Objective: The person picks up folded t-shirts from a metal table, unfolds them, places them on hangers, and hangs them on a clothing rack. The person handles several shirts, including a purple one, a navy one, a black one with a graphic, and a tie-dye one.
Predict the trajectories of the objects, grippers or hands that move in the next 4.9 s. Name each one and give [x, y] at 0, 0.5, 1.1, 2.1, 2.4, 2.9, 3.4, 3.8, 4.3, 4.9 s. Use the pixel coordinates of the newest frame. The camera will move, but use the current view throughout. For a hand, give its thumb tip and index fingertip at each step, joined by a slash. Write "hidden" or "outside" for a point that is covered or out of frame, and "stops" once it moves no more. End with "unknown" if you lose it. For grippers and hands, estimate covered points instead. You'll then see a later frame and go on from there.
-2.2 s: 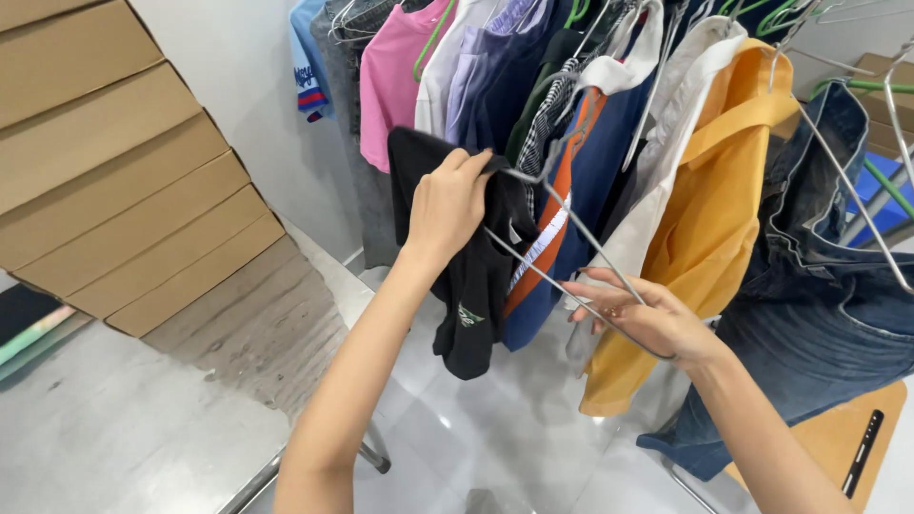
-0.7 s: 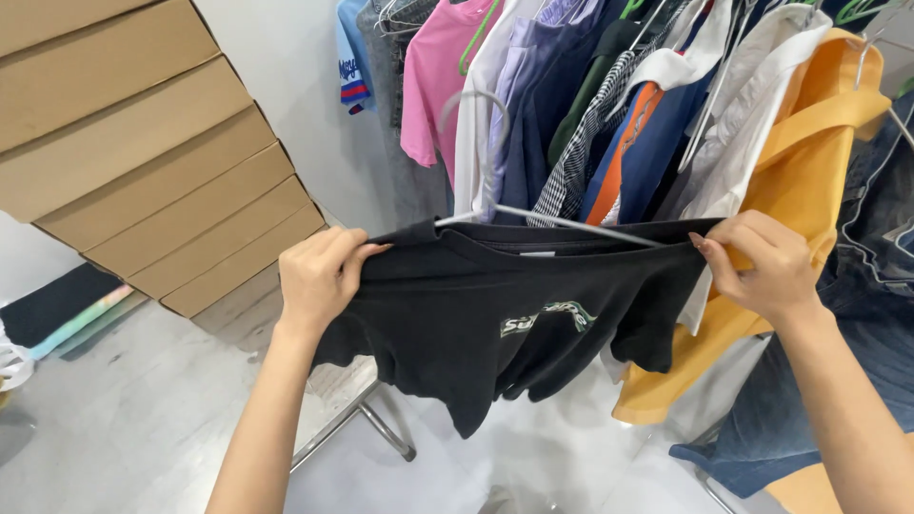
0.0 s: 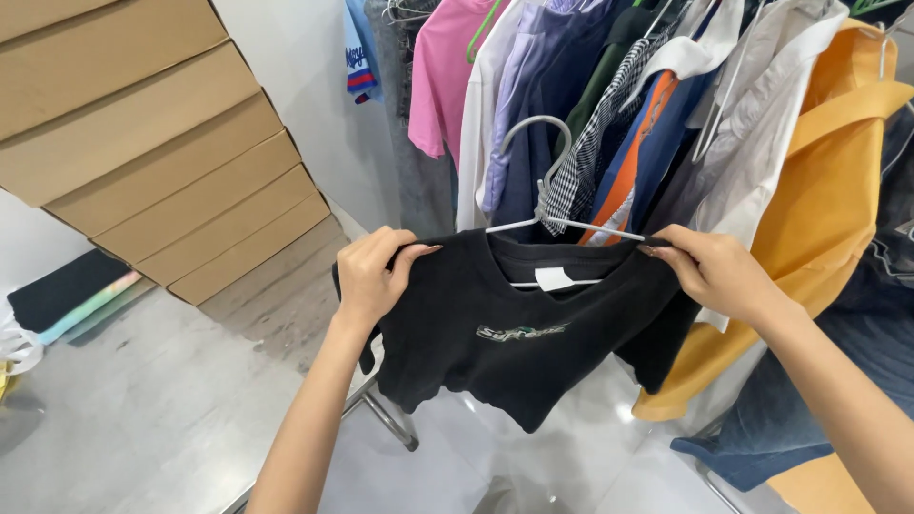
black Supreme t-shirt: [511, 326] [536, 340] [589, 360] [559, 280] [552, 214] [540, 149] [533, 145] [521, 138] [548, 161] [448, 297]
gray wire hanger: [546, 236] [552, 231] [598, 247] [584, 143] [595, 67] outside outside outside outside [599, 0]
navy t-shirt: [543, 121] [543, 121] [543, 121] [543, 121] [557, 40] [544, 60] [534, 44] [542, 85] [527, 121] [505, 183]
left hand: [424, 238]/[415, 246] [413, 235]/[422, 244] [511, 182]/[513, 169] [601, 103]/[624, 124] [577, 90]/[550, 60] [544, 109]/[535, 108] [540, 100]/[534, 94] [525, 164]/[520, 155] [487, 192]/[482, 175] [443, 254]/[452, 243]
right hand: [660, 251]/[647, 248] [688, 243]/[674, 242] [701, 384]/[648, 314] [581, 246]/[570, 212] [592, 183]/[583, 160] [573, 83]/[581, 37] [585, 76]/[595, 40] [567, 103]/[608, 47] [574, 151]/[604, 91] [522, 226]/[507, 169]

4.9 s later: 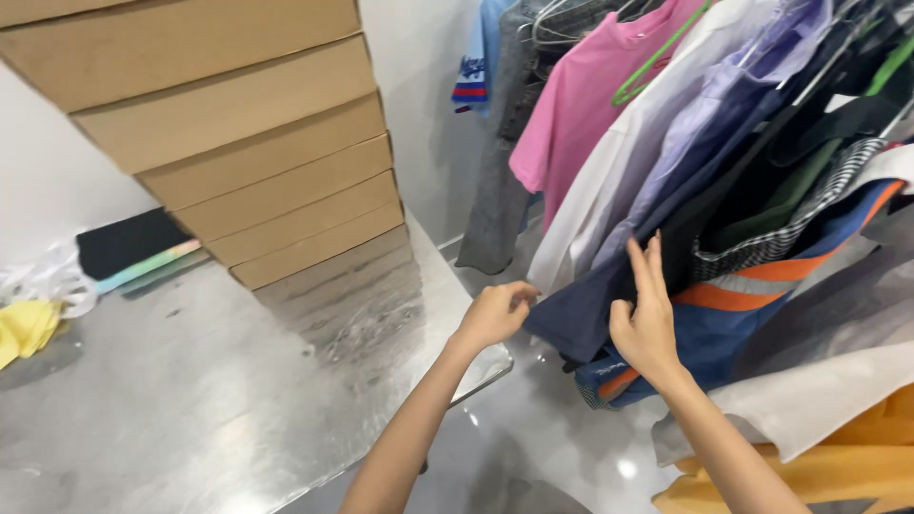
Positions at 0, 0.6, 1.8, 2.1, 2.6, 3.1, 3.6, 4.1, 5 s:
black t-shirt with colorful graphic: [131, 240] [131, 240] [131, 240] [131, 240] [152, 217] [107, 356] [208, 452] outside [635, 487]
navy t-shirt: [636, 257] [604, 248] stops
left hand: [525, 305]/[535, 293] [238, 445]/[215, 451] [120, 328]/[131, 321] [133, 329]/[143, 322] [120, 312]/[138, 305] [77, 311]/[143, 326] [223, 372]/[237, 367] [391, 378]/[404, 360] [598, 342]/[585, 327]
right hand: [631, 302]/[633, 236] [373, 414]/[347, 395] [216, 248]/[223, 247] [220, 243]/[236, 251] [193, 234]/[196, 233] [181, 349]/[164, 333] [278, 445]/[241, 384] [470, 426]/[441, 417] outside/[721, 384]

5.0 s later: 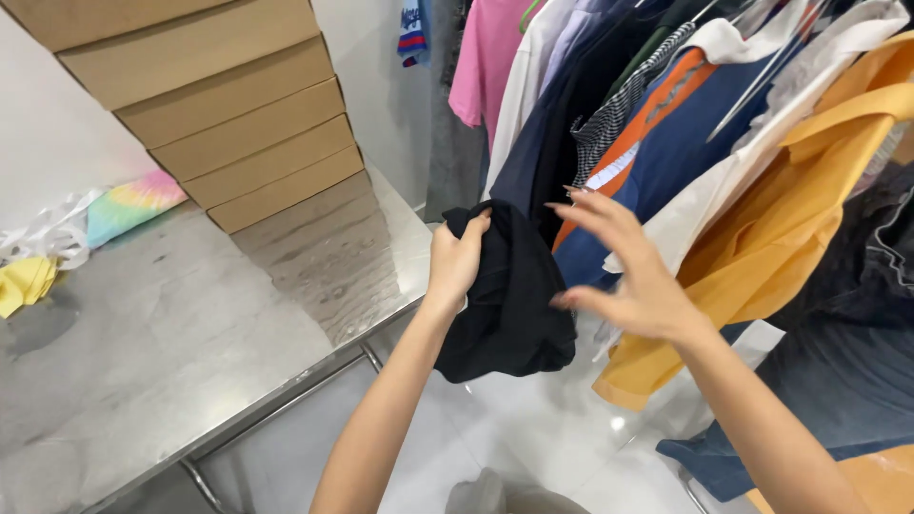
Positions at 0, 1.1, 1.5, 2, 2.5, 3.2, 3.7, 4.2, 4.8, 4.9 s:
black t-shirt with colorful graphic: [507, 300] [475, 293] [515, 312] [500, 293] [506, 294] [553, 255] [564, 233] [600, 220] [563, 227] [549, 230]
gray wire hanger: hidden hidden hidden hidden hidden [741, 88] [741, 88] [809, 16] [772, 135] [730, 156]
left hand: [493, 214]/[489, 212] [468, 178]/[476, 198] [504, 217]/[515, 263] [459, 228]/[455, 235] [477, 251]/[441, 230] [505, 171]/[524, 148] [610, 107]/[616, 103] [603, 99]/[612, 95] [571, 71]/[569, 75] [549, 65]/[547, 72]
right hand: [553, 307]/[559, 209] [554, 215]/[544, 216] [544, 194]/[512, 217] [560, 239]/[570, 227] [580, 211]/[580, 221] [666, 219]/[667, 215] [728, 77]/[812, 45] [761, 85]/[783, 37] [788, 276]/[801, 206] [787, 297]/[779, 230]

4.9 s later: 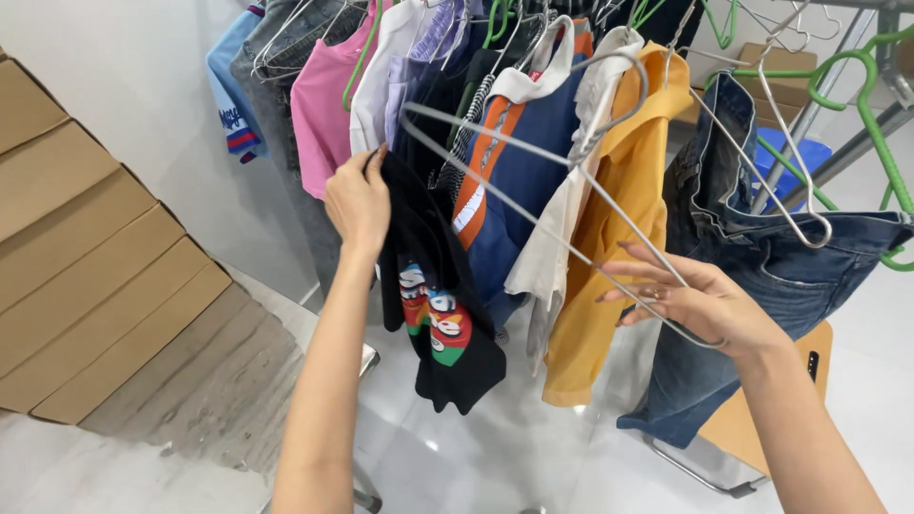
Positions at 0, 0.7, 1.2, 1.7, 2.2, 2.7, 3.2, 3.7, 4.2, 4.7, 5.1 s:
black t-shirt with colorful graphic: [440, 300] [396, 327] [417, 321] [402, 320] [415, 309] [441, 326] [448, 328] [451, 338] [467, 340] [485, 353] [599, 391]
gray wire hanger: [564, 200] [487, 267] [526, 258] [496, 193] [412, 193] [424, 211] [396, 236] [408, 253] [453, 252] [490, 296] [605, 295]
left hand: [379, 148]/[381, 152] [418, 207]/[407, 204] [373, 206]/[352, 202] [373, 196]/[351, 201] [263, 231]/[271, 246] [295, 249]/[295, 262] [287, 259]/[284, 277] [303, 272]/[300, 284] [316, 287]/[308, 288] [370, 268]/[373, 270] [524, 259]/[516, 213]
right hand: [657, 301]/[628, 246] [579, 327]/[542, 290] [686, 274]/[620, 295] [478, 344]/[478, 312] [588, 226]/[598, 213] [593, 193]/[590, 172] [625, 236]/[614, 188] [572, 258]/[557, 243] [566, 232]/[555, 229] [609, 365]/[585, 365] [712, 407]/[665, 362]

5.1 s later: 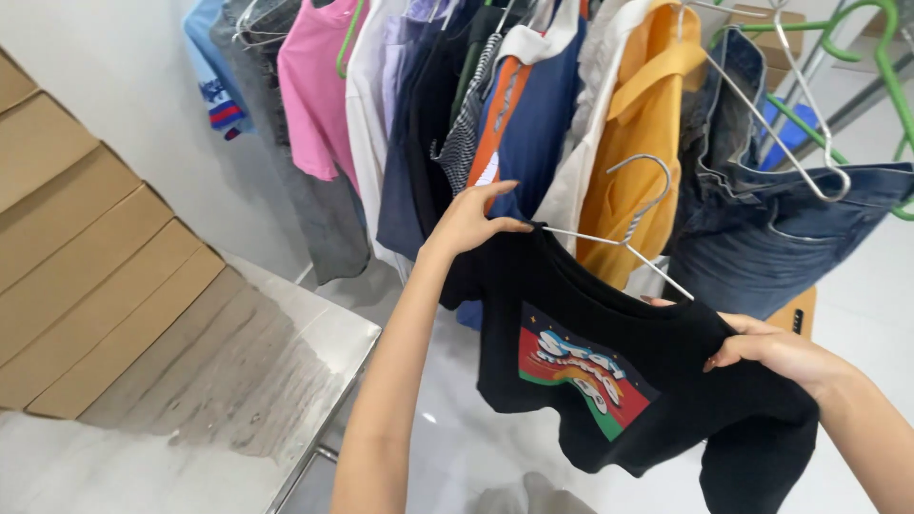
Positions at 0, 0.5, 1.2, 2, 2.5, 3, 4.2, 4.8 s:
black t-shirt with colorful graphic: [600, 357] [628, 363] [561, 204] [553, 198] [532, 235] stops
gray wire hanger: [614, 260] [624, 238] [599, 29] [586, 20] [591, 4] hidden hidden hidden
blue polo with orange stripe: [521, 128] [521, 128] [510, 141] [503, 117] [501, 183] [483, 156] stops
left hand: [528, 229]/[517, 183] [624, 166]/[632, 173] [514, 150]/[493, 135] [477, 155]/[470, 133] [468, 236]/[458, 215] [202, 428]/[184, 441] outside outside
right hand: [717, 365]/[669, 325] [633, 334]/[620, 293] [577, 110]/[573, 95] [568, 104]/[561, 86] [509, 143]/[510, 89] [302, 324]/[267, 324] [22, 468]/[34, 453] outside/[53, 383]

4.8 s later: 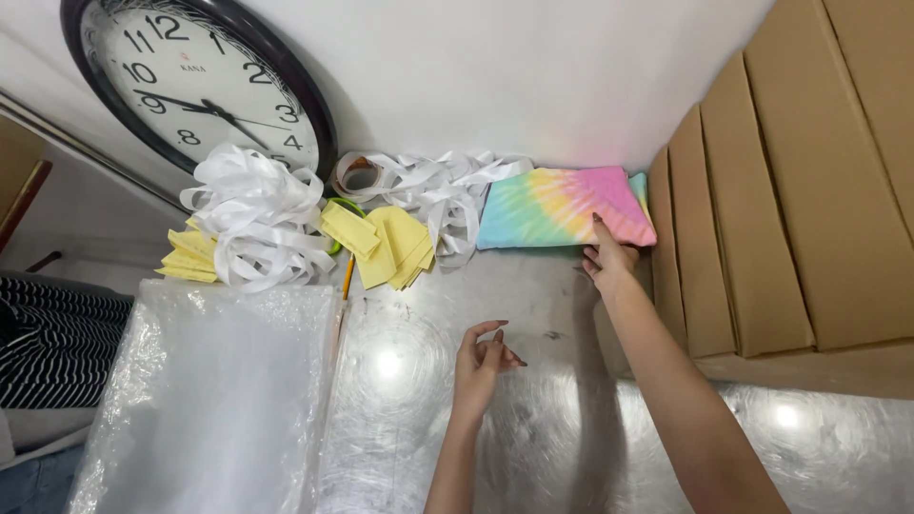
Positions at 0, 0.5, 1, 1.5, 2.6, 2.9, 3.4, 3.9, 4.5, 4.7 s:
tie-dye t-shirt: [566, 208] [629, 250] outside outside hidden hidden hidden hidden hidden hidden
left hand: [499, 341]/[502, 324] [539, 350]/[547, 333] [558, 491]/[583, 469] outside unknown
right hand: [591, 214]/[607, 242] [633, 265]/[676, 244] outside outside unknown

